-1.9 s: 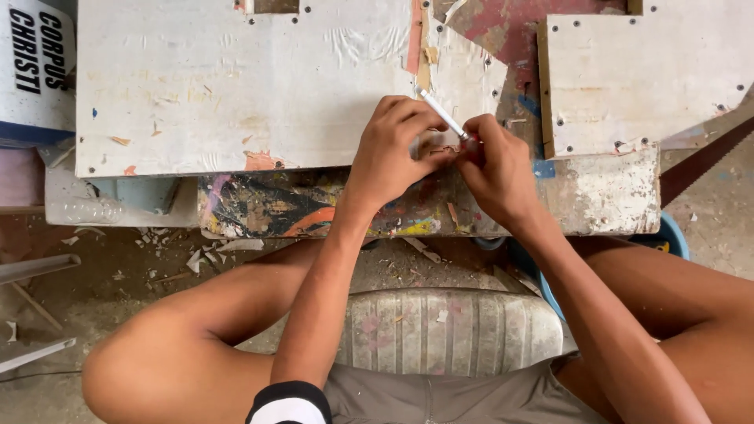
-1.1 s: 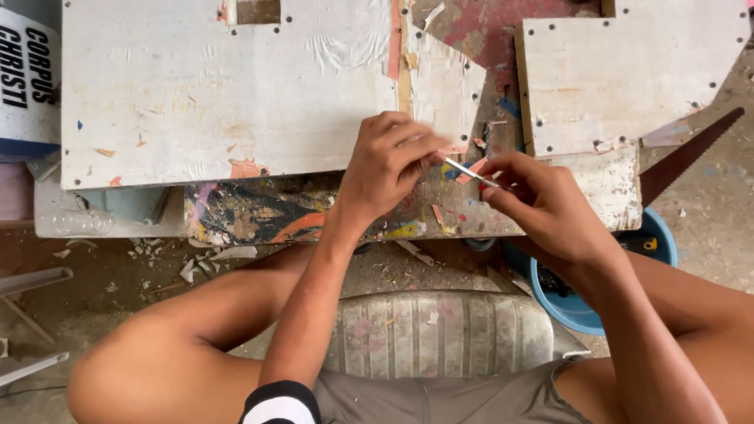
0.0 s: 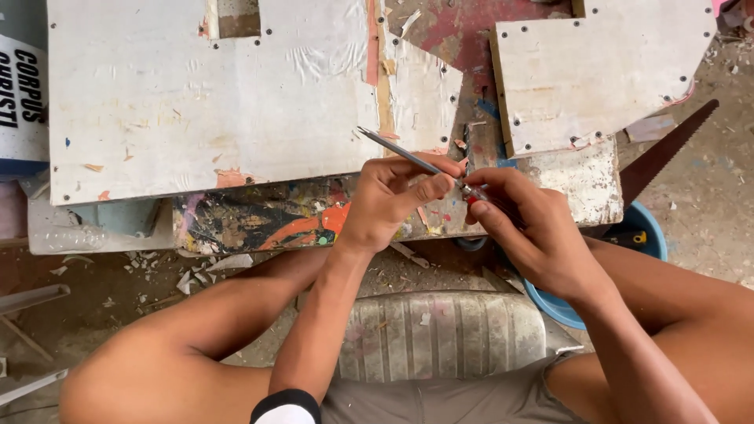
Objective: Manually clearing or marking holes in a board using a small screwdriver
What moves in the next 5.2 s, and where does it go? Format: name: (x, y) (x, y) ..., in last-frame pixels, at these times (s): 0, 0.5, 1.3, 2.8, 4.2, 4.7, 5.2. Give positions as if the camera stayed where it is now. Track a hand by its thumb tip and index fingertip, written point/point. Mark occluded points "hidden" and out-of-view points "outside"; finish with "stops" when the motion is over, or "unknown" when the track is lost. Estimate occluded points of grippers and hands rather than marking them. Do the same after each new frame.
red screwdriver handle: (476, 198) (501, 209) (479, 208) (479, 111) stops
silver screwdriver shaft: (406, 154) (421, 169) (408, 166) (460, 67) stops
small black screwdriver bit: (465, 144) (465, 144) (465, 144) (457, 168) hidden hidden hidden
left hand: (448, 180)/(454, 173) (465, 200)/(477, 179) (409, 160)/(457, 156) (443, 196)/(440, 183) (436, 134)/(398, 154) (418, 145)/(400, 154) (430, 161)/(394, 162)
right hand: (479, 206)/(468, 183) (485, 209)/(501, 182) (476, 212)/(487, 190) (490, 175)/(494, 172) (487, 174)/(491, 173) (474, 174)/(479, 165) (400, 161)/(412, 159)

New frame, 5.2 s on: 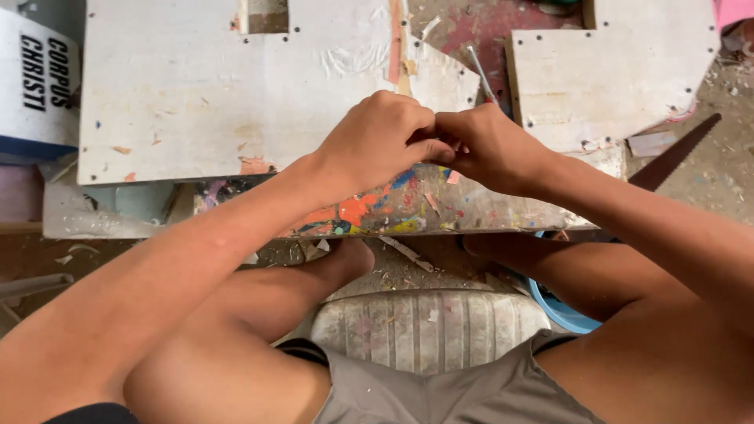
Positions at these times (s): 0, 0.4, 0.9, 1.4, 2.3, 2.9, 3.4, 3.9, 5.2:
small black screwdriver bit: hidden (433, 143) (431, 150) (428, 156) (422, 159) hidden hidden (432, 154) (420, 157)
left hand: (455, 150)/(419, 151) (434, 156)/(437, 144) (437, 159)/(455, 159) (434, 147)/(448, 138) (423, 88)/(418, 108) (412, 85)/(415, 102) (411, 75)/(415, 95) (417, 76)/(421, 91) (411, 63)/(417, 87)
right hand: (425, 151)/(436, 150) (456, 125)/(456, 132) (470, 137)/(460, 137) (454, 143)/(480, 170) (457, 140)/(467, 162) (456, 152)/(464, 180) (419, 154)/(453, 178) (441, 154)/(463, 149) (420, 154)/(447, 183)

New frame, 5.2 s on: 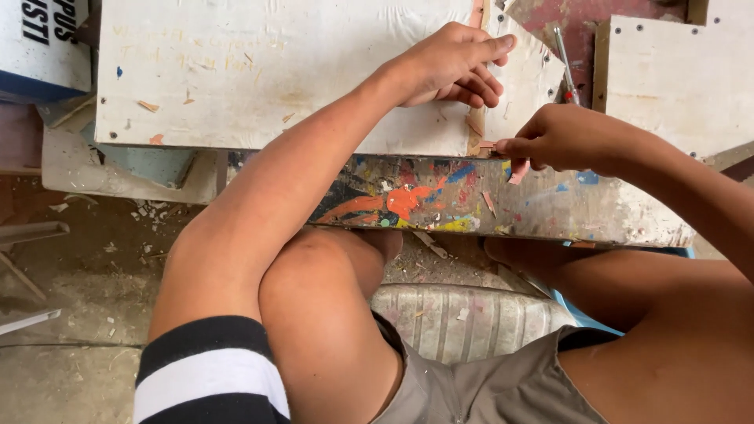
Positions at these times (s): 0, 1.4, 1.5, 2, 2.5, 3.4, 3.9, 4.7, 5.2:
small black screwdriver bit: (492, 150) (509, 142) (509, 146) (537, 137) (514, 144) (526, 141) (549, 143) (534, 137) (524, 134)
left hand: (515, 40)/(503, 68) (495, 151)/(511, 150) (501, 163)/(510, 156) (500, 158)/(505, 151) (498, 155)/(515, 156) (525, 151)/(525, 150) (534, 150)/(516, 159) (510, 140)/(522, 145) (525, 145)/(518, 155)
right hand: (493, 146)/(516, 181) (506, 151)/(509, 148) (510, 151)/(511, 152) (570, 148)/(570, 141) (529, 135)/(575, 131) (538, 150)/(552, 133) (539, 141)/(575, 156) (517, 111)/(571, 150) (552, 128)/(543, 133)

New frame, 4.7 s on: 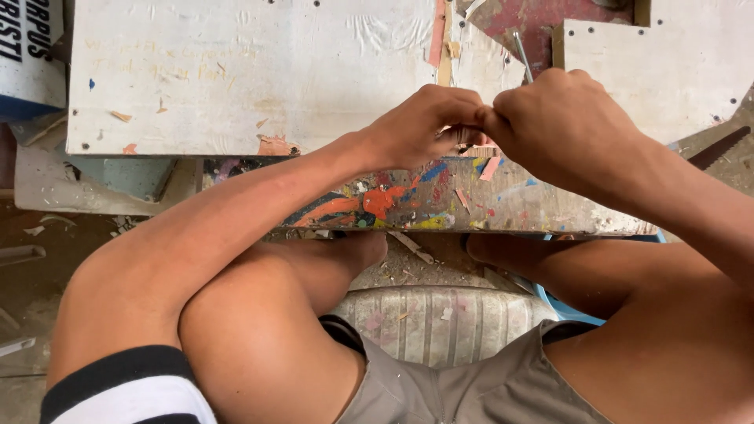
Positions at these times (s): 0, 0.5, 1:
right hand: (481, 109)/(534, 144) (514, 124)/(506, 129) (501, 123)/(534, 140)

